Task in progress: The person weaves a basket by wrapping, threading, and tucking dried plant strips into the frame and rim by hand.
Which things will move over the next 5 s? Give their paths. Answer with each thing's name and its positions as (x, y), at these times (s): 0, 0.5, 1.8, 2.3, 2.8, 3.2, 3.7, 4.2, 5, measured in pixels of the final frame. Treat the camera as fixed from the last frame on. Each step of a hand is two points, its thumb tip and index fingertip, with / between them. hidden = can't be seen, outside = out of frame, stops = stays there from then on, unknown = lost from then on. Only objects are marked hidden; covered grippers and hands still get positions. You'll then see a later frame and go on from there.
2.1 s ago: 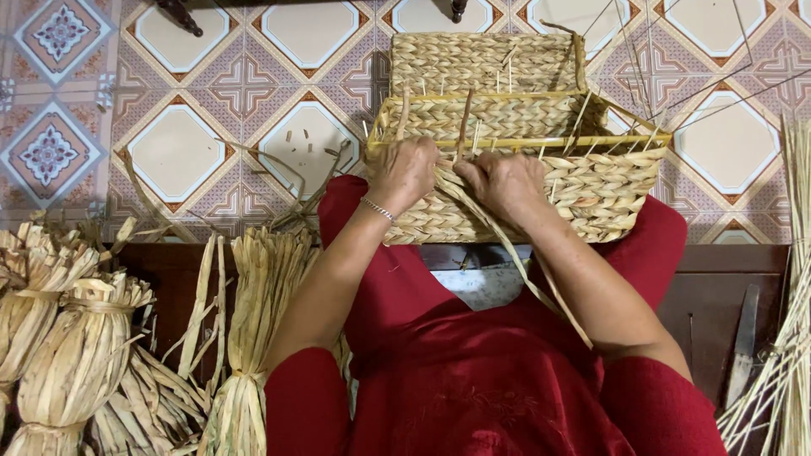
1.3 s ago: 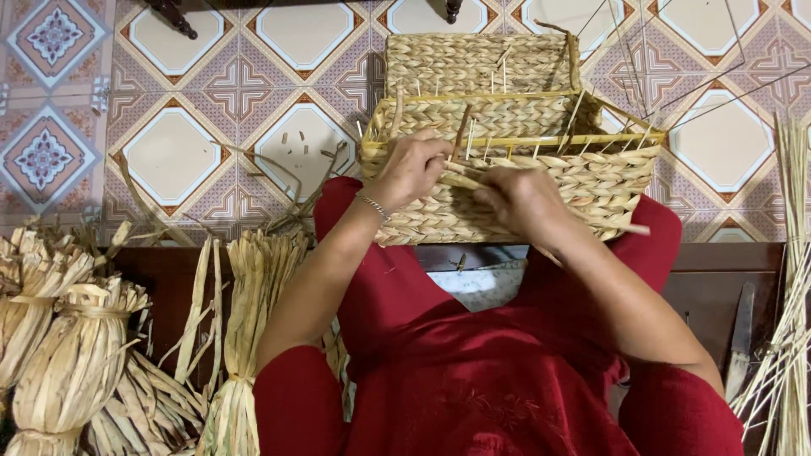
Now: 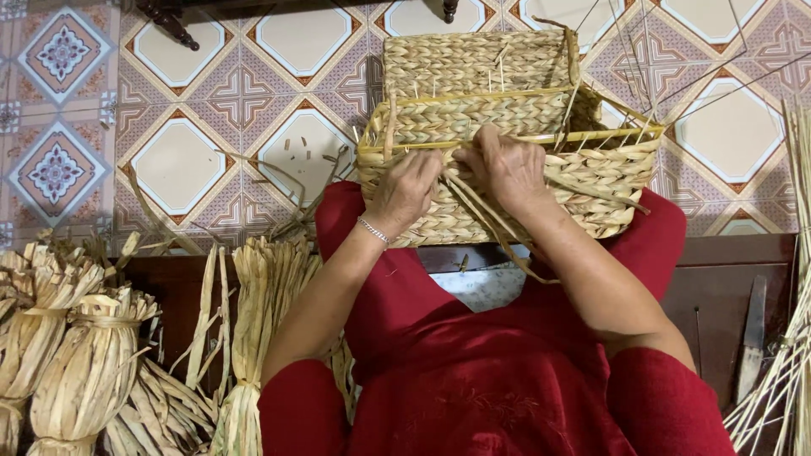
woven basket with yellow wire rim: (507, 171) (499, 172) (496, 172) (500, 168) (494, 172) (499, 174) (500, 174) (491, 174) (483, 165)
bunch of tan weaving strips: (494, 222) (497, 216) (511, 199) (509, 197) (532, 194) (522, 182) (506, 216) (510, 190) (495, 170)
left hand: (435, 169)/(434, 165) (433, 146)/(434, 126) (459, 160)/(458, 132) (453, 155)/(447, 159) (455, 146)/(466, 141) (472, 189)/(470, 164) (460, 169)/(465, 171) (471, 144)/(468, 121) (469, 161)/(469, 157)
right hand: (458, 151)/(486, 149) (457, 187)/(486, 182) (491, 142)/(492, 143) (476, 162)/(501, 164) (509, 188)/(502, 167) (498, 145)/(503, 146) (488, 156)/(517, 152) (493, 204)/(517, 184) (524, 166)/(510, 157)

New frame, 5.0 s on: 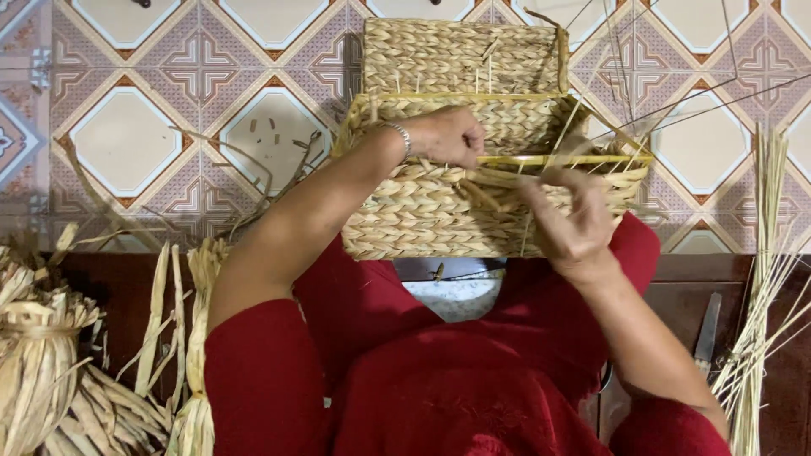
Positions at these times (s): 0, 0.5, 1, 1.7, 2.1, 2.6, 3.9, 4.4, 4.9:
bunch of tan weaving strips: (501, 184) (472, 200) (471, 212) (497, 210) (510, 213) (529, 206) (517, 185) stops
left hand: (470, 169)/(471, 164) (460, 182)/(456, 179) (456, 187)/(474, 183) (475, 132)/(462, 141) (534, 160)/(533, 161) (519, 161)/(532, 157) (461, 176)/(467, 158) (455, 179)/(471, 166) (452, 184)/(469, 173)
right hand: (535, 186)/(523, 177) (463, 220)/(472, 183) (452, 214)/(470, 189) (465, 221)/(461, 208) (477, 230)/(467, 213) (527, 212)/(529, 194) (540, 186)/(525, 185) (533, 217)/(531, 220) (547, 182)/(561, 180)

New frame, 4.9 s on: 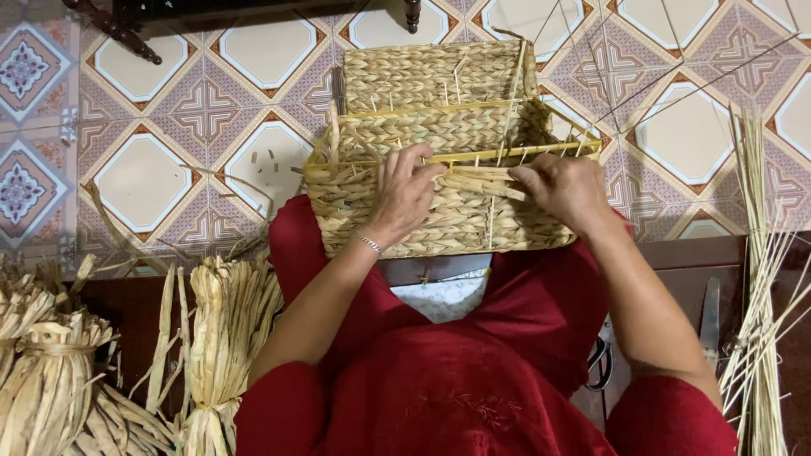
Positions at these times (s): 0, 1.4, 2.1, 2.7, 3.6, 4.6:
woven basket with yellow wire rim: (450, 179) (447, 185) (465, 167) (464, 169) (450, 163) (459, 208)
tied bundle of dried plant strips: (226, 361) (238, 361) (252, 340) (232, 357) (212, 375) (376, 207)
bunch of tan weaving strips: (488, 182) (493, 167) (521, 151) (520, 150) (507, 146) (526, 203)
left hand: (427, 184)/(441, 172) (255, 305)/(245, 297) (256, 237)/(251, 233) (247, 279)/(243, 273) (251, 328)/(181, 315) (359, 210)/(329, 152)
right hand: (512, 172)/(527, 171) (540, 156)/(556, 153) (581, 149)/(588, 158) (579, 146)/(588, 153) (568, 140)/(574, 141) (447, 239)/(450, 233)

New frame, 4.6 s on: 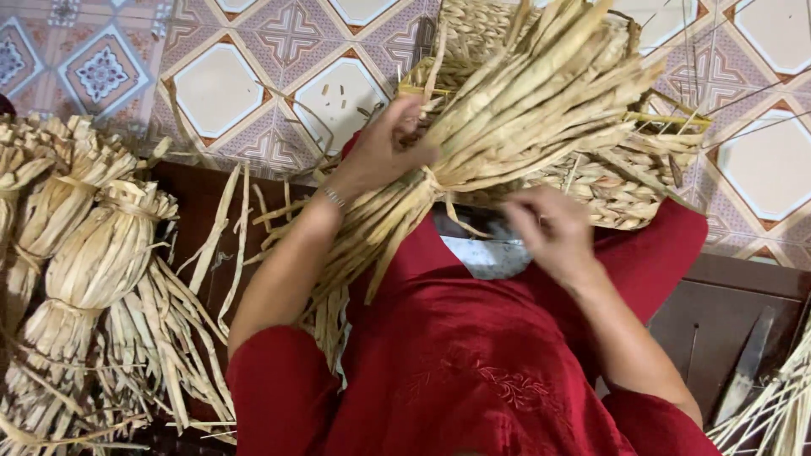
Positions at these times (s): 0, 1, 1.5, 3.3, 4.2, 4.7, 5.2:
woven basket with yellow wire rim: (564, 162) (564, 162) (564, 162) (564, 162) (565, 97) (563, 99) (561, 109)
tied bundle of dried plant strips: (469, 146) (453, 143) (471, 147) (251, 291) (329, 200) stops
long greenish dried plant strip: hidden hidden hidden hidden (677, 175) (655, 181) (654, 189)
bunch of tan weaving strips: (627, 171) (627, 171) (627, 171) (627, 171) (586, 141) (585, 148) (610, 124)
left hand: (436, 156)/(417, 98) (417, 177)/(408, 161) (442, 232)/(416, 147) (251, 301)/(230, 266) (518, 149)/(522, 139) (520, 142)/(525, 136) (524, 142)/(538, 127)
right hand: (512, 207)/(516, 202) (483, 231)/(478, 214) (485, 227)/(489, 217) unknown

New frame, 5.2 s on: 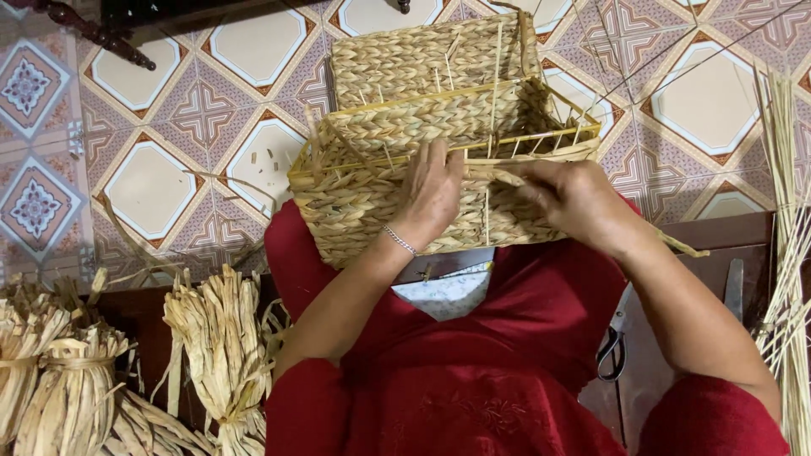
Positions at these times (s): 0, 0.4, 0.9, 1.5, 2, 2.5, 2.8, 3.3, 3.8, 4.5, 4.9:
woven basket with yellow wire rim: (444, 174) (447, 169) (449, 170) (450, 167) (450, 167) (450, 168) (452, 169) (458, 174) (451, 177) (458, 170) (459, 167)
long greenish dried plant strip: (583, 196) (594, 210) (599, 225) (600, 224) (603, 228) (593, 228) (604, 236) (598, 278) (643, 220) (588, 214) (597, 253)
bunch of tan weaving strips: (501, 171) (497, 172) (506, 180) (499, 182) (503, 193) (527, 175) (541, 176) (548, 188) (547, 231) (549, 218) (546, 183)
left hand: (447, 172)/(456, 153) (473, 188)/(459, 171) (463, 174)/(461, 166) (466, 177)/(462, 163) (458, 174)/(460, 177) (454, 142)/(474, 133) (476, 159)/(486, 142) (489, 190)/(504, 158) (490, 178)/(490, 152) (486, 147)/(481, 131) (476, 144)/(510, 119)
right hand: (519, 189)/(509, 168) (499, 153)/(513, 152) (507, 161)/(526, 159) (507, 161)/(530, 165) (492, 166)/(531, 174) (525, 172)/(543, 160) (525, 211)/(515, 187) (516, 179)/(506, 161) (522, 155)/(522, 156) (515, 176)/(531, 173) (517, 208)/(530, 189)

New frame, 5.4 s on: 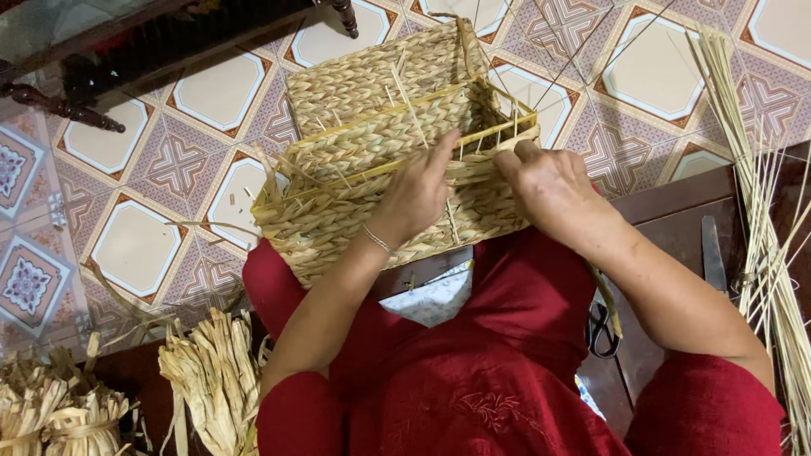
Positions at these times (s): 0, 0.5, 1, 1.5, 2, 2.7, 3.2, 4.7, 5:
long greenish dried plant strip: (564, 234) (539, 231) (548, 237) (556, 237) (556, 210) (537, 194) (543, 189) (537, 189) (567, 224)
bunch of tan weaving strips: (482, 167) (477, 158) (479, 165) (487, 162) (495, 162) (501, 172) (502, 175) (506, 160) (509, 154)
left hand: (441, 171)/(454, 123) (461, 189)/(455, 125) (457, 177)/(454, 169) (455, 139)/(461, 125) (463, 170)/(480, 143) (473, 170)/(472, 166) (473, 138)/(476, 134) (483, 163)/(477, 167) (487, 136)/(482, 131)
right hand: (520, 174)/(507, 164) (481, 143)/(481, 141) (469, 161)/(511, 147) (495, 165)/(517, 157) (505, 184)/(505, 166) (492, 145)/(514, 134) (516, 156)/(525, 153) (503, 146)/(532, 142) (517, 149)/(532, 156)

